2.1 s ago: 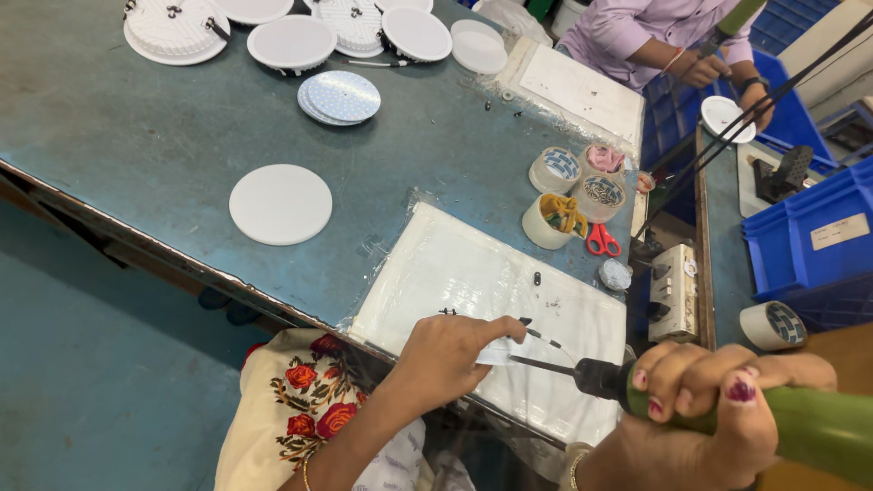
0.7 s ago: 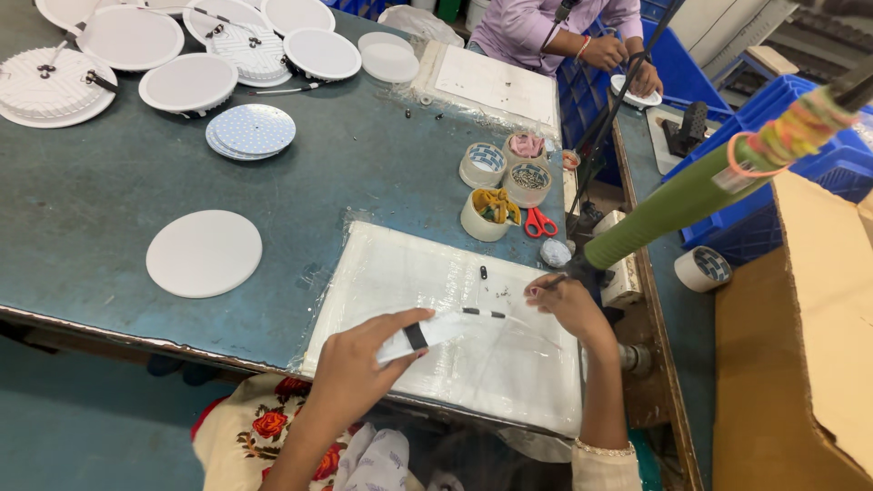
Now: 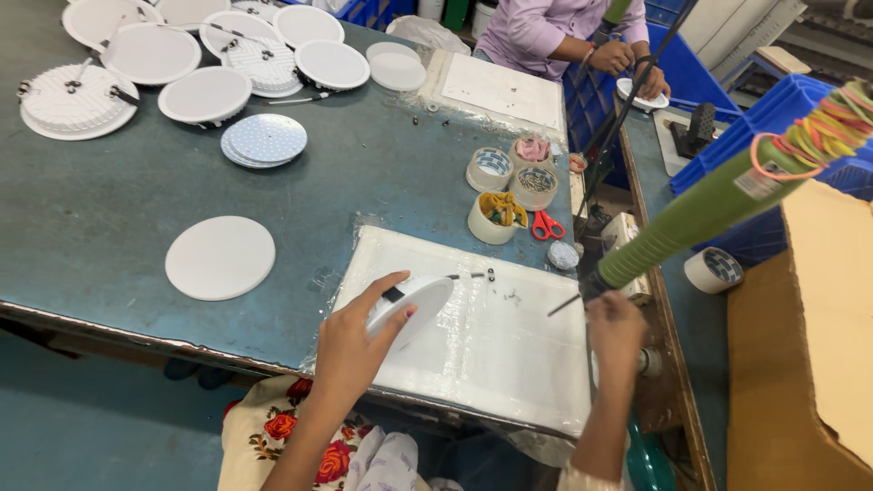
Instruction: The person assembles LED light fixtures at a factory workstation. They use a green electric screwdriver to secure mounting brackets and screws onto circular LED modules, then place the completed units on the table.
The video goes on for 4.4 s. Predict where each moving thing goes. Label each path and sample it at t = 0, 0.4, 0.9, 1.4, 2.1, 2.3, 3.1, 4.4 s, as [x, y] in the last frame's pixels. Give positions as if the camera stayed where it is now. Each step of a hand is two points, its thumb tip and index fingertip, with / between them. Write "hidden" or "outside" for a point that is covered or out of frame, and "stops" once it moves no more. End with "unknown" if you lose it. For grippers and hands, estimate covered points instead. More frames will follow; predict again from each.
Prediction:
round white LED fixture housing with cable: [409, 316] [395, 324] [393, 328] [404, 317] [401, 308] [397, 302] [395, 306] [420, 315]
white round diffuser cover: [417, 321] [403, 326] [404, 328] [415, 312] [415, 302] [410, 295] [408, 298] [431, 309]
left hand: [415, 309]/[407, 276] [391, 302]/[391, 284] [392, 309]/[382, 291] [400, 301]/[391, 279] [405, 311]/[392, 286] [399, 308]/[385, 285] [394, 309]/[385, 285] [423, 323]/[410, 295]
right hand: [596, 303]/[591, 302] [484, 342]/[540, 308] [424, 344]/[437, 293] [423, 331]/[421, 319] [433, 300]/[435, 278] [432, 294]/[429, 274] [429, 293]/[426, 276] [438, 293]/[440, 292]

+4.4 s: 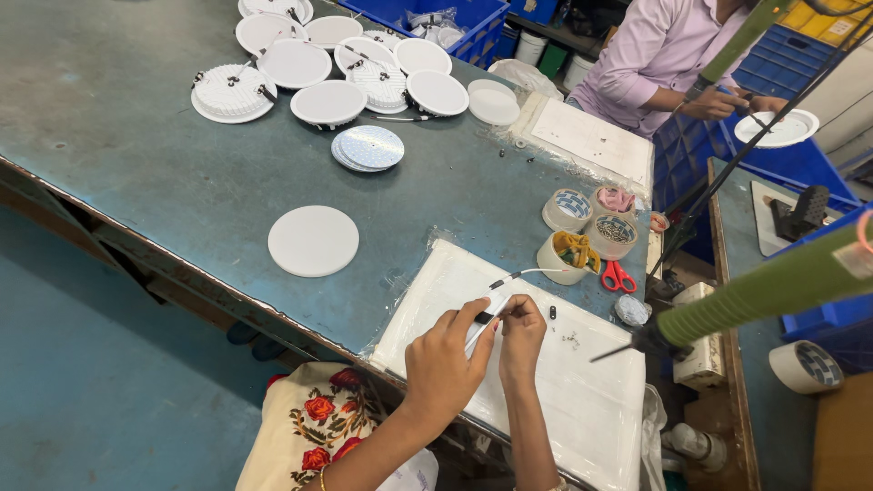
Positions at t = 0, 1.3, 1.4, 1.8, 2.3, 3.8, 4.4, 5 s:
green electric screwdriver: [764, 291] [764, 291] [764, 291] [764, 291] [764, 291] [629, 235] [608, 236] [601, 238]
round white LED fixture housing with cable: [488, 322] [464, 332] [464, 332] [464, 332] [464, 332] [479, 336] stops
white round diffuser cover: [495, 321] [399, 266] [363, 257] [334, 224] stops
left hand: [492, 329]/[483, 301] [351, 281]/[341, 247] [328, 305]/[329, 246] [344, 396]/[371, 289] [351, 380]/[331, 317] [450, 313]/[442, 288] [440, 311]/[439, 293] [439, 312]/[437, 294]
right hand: [501, 309]/[503, 309] [440, 284]/[448, 286] [399, 274]/[408, 268] [365, 253]/[378, 230] [764, 264]/[752, 273] [569, 255]/[576, 259] [560, 259]/[568, 263] [554, 258]/[562, 262]

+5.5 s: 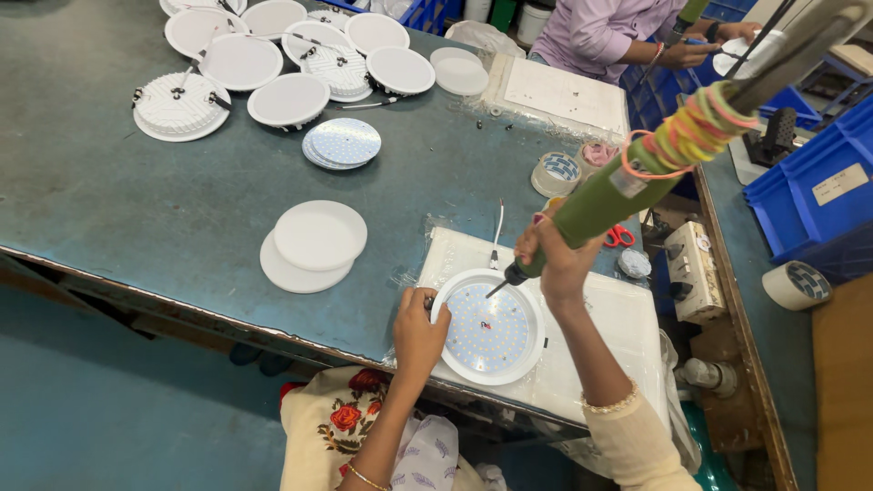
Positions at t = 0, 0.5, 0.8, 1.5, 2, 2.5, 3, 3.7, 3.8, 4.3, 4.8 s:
green electric screwdriver: [593, 205] [530, 202] [523, 202] [513, 227] [553, 294] [582, 330] [576, 328] [557, 335] [544, 334] [463, 326] [467, 320]
right hand: [541, 219]/[550, 220] [506, 217]/[516, 219] [506, 220]/[515, 219] [495, 223]/[500, 231] [558, 256]/[568, 259] [573, 299]/[582, 304] [568, 311]/[578, 315] [569, 303]/[582, 308] [566, 296]/[578, 303] [507, 285]/[520, 288] [499, 291]/[509, 296]

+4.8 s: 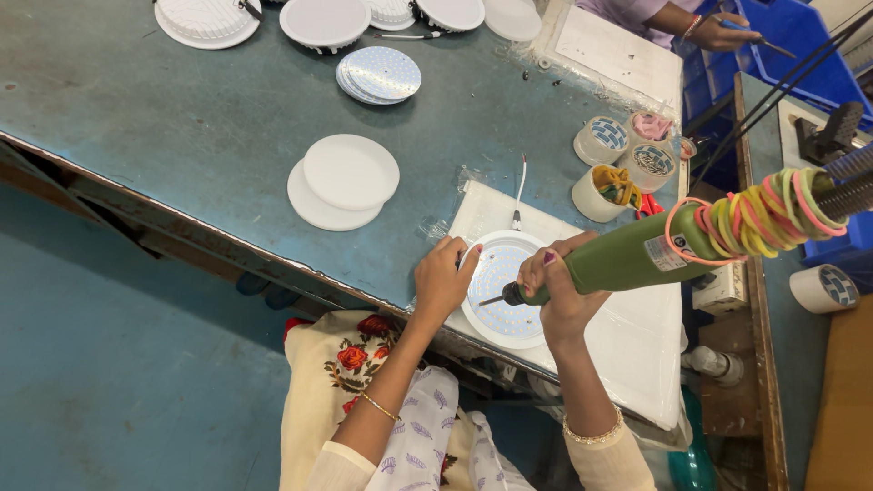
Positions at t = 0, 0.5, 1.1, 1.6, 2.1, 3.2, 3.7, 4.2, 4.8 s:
green electric screwdriver: [625, 256] [608, 266] [602, 241] [708, 227] [685, 260] [689, 254] [672, 204] [660, 207] [672, 190]
left hand: [478, 248]/[463, 261] [478, 249]/[463, 262] [475, 249]/[459, 258] [521, 317]/[518, 296] [512, 310]/[514, 302] [528, 323]/[522, 318] [518, 287]/[520, 267] stops
right hand: [551, 253]/[561, 259] [538, 258]/[550, 265] [545, 244]/[555, 249] [641, 235]/[647, 233] [626, 261]/[635, 266] [629, 256]/[640, 262] [624, 209]/[628, 216] [611, 209]/[616, 219] [619, 200]/[624, 204]

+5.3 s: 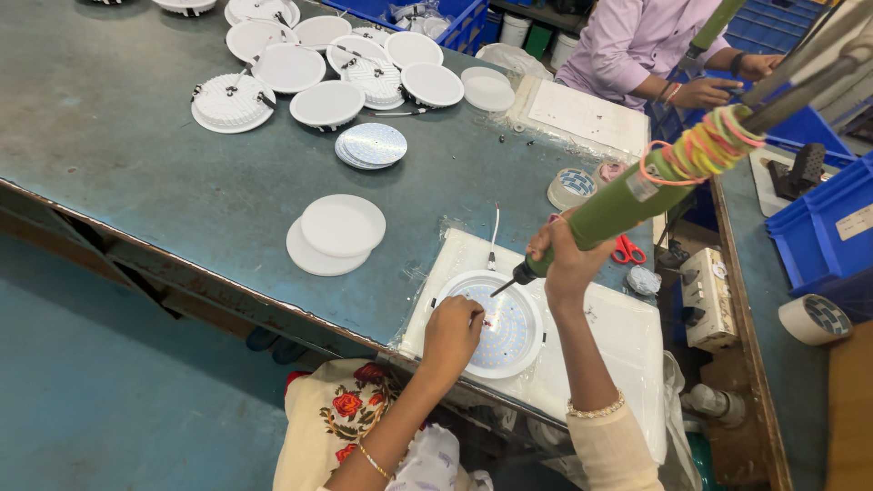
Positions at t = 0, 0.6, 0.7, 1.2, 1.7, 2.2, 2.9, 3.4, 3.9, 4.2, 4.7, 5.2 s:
green electric screwdriver: [610, 210] [564, 200] [562, 201] [546, 216] [545, 214] [588, 202] [709, 225] [863, 288] [863, 288] [863, 288] [863, 288] [799, 230]
round white LED fixture housing with cable: [490, 323] [489, 325] [489, 325] [487, 325] [488, 325] [487, 324] [489, 320] [503, 300] [543, 276] [503, 264] [418, 263] [482, 283]
left hand: [479, 316]/[480, 312] [448, 305]/[440, 292] [449, 305]/[441, 291] [448, 304]/[440, 290] [448, 304]/[441, 291] [473, 309]/[468, 295] [452, 293]/[440, 288] [478, 275]/[468, 285] [525, 299]/[523, 292] [475, 274]/[473, 275] [381, 260]/[378, 274] [462, 305]/[459, 311]
right hand: [554, 218]/[560, 221] [514, 216]/[519, 220] [513, 216]/[518, 220] [501, 226]/[507, 229] [499, 224]/[503, 232] [530, 218]/[535, 223] [642, 232]/[657, 222] [565, 344]/[548, 323] [522, 307]/[507, 289] [525, 309]/[516, 297] [649, 313]/[614, 293] [816, 316]/[762, 262]

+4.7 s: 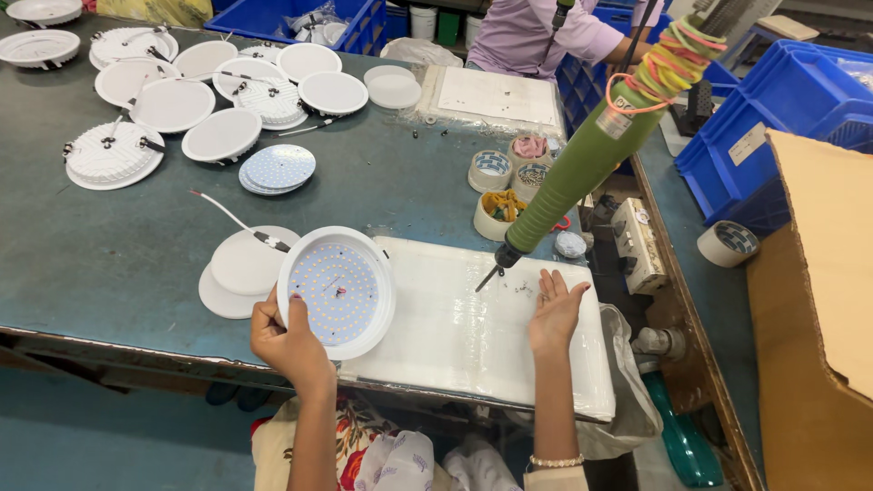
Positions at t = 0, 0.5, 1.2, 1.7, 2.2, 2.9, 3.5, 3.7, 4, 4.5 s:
green electric screwdriver: [580, 164] [686, 188] [675, 227] [522, 227] [517, 223] [504, 225] [514, 230] [512, 232] [516, 233] [524, 237]
round white LED fixture housing with cable: [336, 292] [401, 301] [411, 350] [422, 351] stops
left hand: [297, 297]/[296, 312] [386, 326]/[383, 334] [453, 387]/[439, 353] [435, 349]/[430, 333] stops
right hand: [585, 286]/[553, 272] [714, 266]/[664, 222] [628, 253]/[615, 250] [471, 239]/[479, 230] [464, 246]/[466, 236] [455, 253]/[457, 243] [468, 264]/[466, 253] [467, 265]/[465, 252] [471, 266]/[468, 256] [476, 272]/[473, 260]

